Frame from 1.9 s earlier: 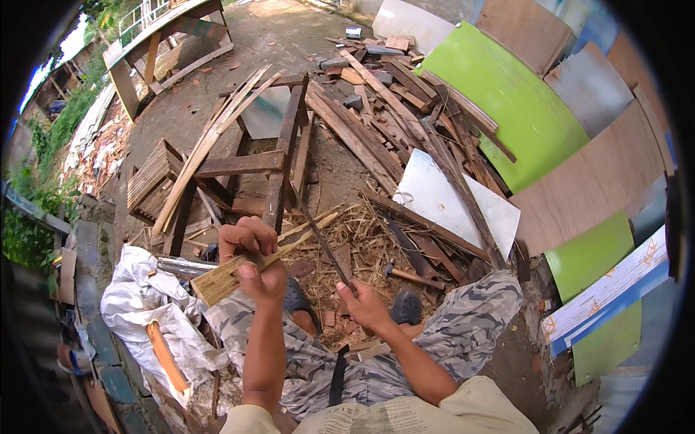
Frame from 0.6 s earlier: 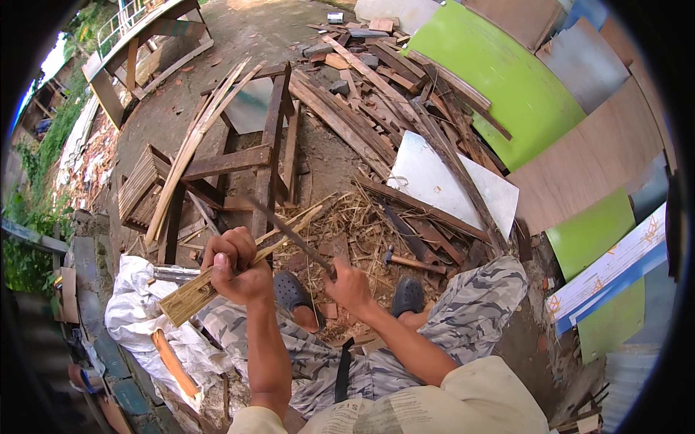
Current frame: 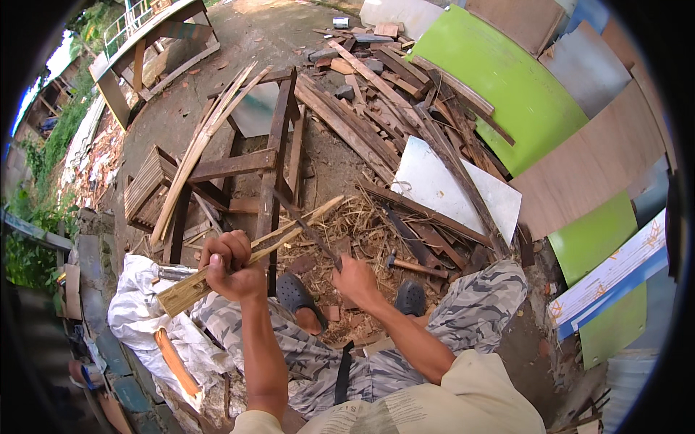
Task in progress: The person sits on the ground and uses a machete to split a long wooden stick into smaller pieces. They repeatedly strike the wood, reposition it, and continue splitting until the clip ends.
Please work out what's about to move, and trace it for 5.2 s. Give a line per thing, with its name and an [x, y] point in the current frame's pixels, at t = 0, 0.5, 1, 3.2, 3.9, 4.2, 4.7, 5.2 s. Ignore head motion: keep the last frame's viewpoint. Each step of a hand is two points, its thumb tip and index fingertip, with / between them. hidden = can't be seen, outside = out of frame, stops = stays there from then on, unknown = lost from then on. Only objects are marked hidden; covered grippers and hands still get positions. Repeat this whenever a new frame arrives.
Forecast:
long wooden stick: [252, 254] [250, 249] [257, 238] [262, 257] [169, 297] [182, 271] [191, 271] [206, 236]
machete: [308, 231] [293, 229] [288, 218] [315, 229] [324, 252] [331, 268] [330, 279] [307, 259]
left hand: [214, 258]/[226, 268] [216, 253]/[226, 262] [211, 235]/[223, 248] [211, 276]/[220, 282] [69, 309]/[111, 307] [105, 300]/[131, 221] [212, 248]/[222, 261] [227, 216]/[235, 236]
right hand: [335, 272]/[343, 267] [329, 268]/[336, 263] [327, 258]/[332, 254] [334, 274]/[341, 267] [351, 286]/[358, 284] [353, 302]/[358, 301] [345, 308]/[350, 305] [334, 298]/[340, 295]

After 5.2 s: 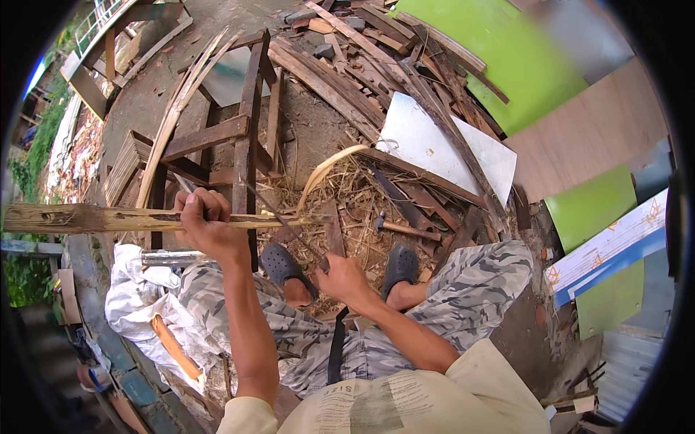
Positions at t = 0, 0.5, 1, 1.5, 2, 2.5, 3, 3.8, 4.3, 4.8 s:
long wooden stick: [168, 219] [170, 182] [172, 174] [172, 188] [170, 190] [147, 203] [176, 163] [169, 189] [167, 209] [191, 236]
machete: [289, 228] [280, 213] [334, 231] [329, 221] [333, 225] [319, 238] [327, 229] [319, 228] [340, 243] [262, 231]
left hand: [189, 193]/[199, 214] [202, 160]/[211, 191] [202, 156]/[213, 179] [190, 165]/[201, 183] [188, 165]/[196, 185] [168, 174]/[177, 202] [205, 147]/[211, 168] [189, 171]/[192, 192] [181, 186]/[189, 208] [172, 214]/[180, 232]
right hand: [320, 268]/[326, 264] [317, 256]/[322, 251] [339, 254]/[345, 254] [339, 247]/[344, 248] [340, 247]/[345, 247] [329, 267]/[334, 266] [333, 264]/[336, 271] [326, 265]/[335, 272] [352, 276]/[354, 279] [302, 272]/[311, 270]

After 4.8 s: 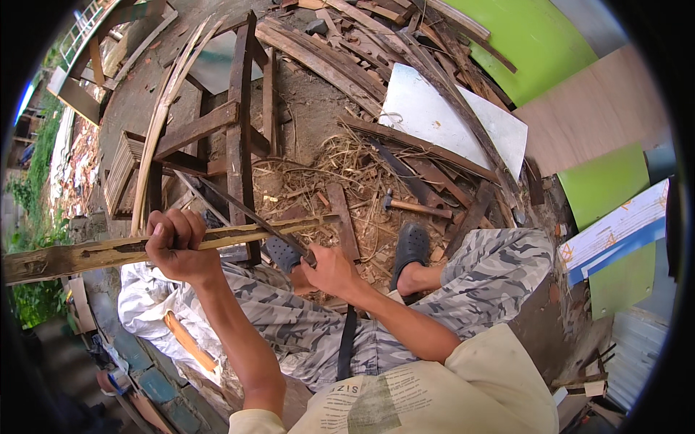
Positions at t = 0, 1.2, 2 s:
machete: [261, 221] [309, 233] [309, 226]
left hand: [156, 224]/[168, 241] [157, 206]/[168, 228] [163, 209]/[175, 231]
right hand: [306, 262]/[316, 258] [337, 268]/[346, 264] [339, 265]/[345, 259]

